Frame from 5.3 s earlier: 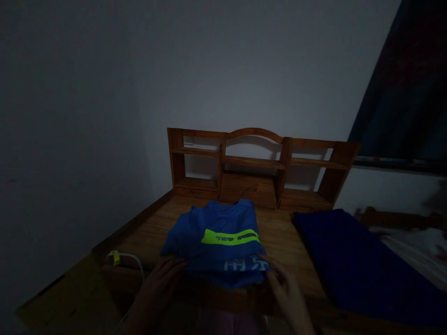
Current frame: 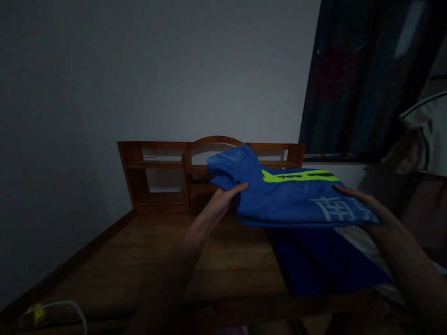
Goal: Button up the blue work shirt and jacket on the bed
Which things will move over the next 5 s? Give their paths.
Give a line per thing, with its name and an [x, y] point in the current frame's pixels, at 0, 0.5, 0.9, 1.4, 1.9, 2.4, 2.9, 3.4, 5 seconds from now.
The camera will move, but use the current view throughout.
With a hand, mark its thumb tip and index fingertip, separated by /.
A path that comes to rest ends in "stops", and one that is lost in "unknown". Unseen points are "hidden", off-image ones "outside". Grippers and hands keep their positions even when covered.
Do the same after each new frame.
blue work shirt with neon stripe: [290, 191] [311, 240] stops
left hand: [246, 185]/[242, 174] [294, 260]/[281, 247] [301, 302]/[284, 267] [297, 269]/[298, 279] [299, 262]/[278, 237] [286, 273]/[266, 242] [224, 214]/[221, 218] [223, 219]/[224, 227] [226, 225]/[226, 227]

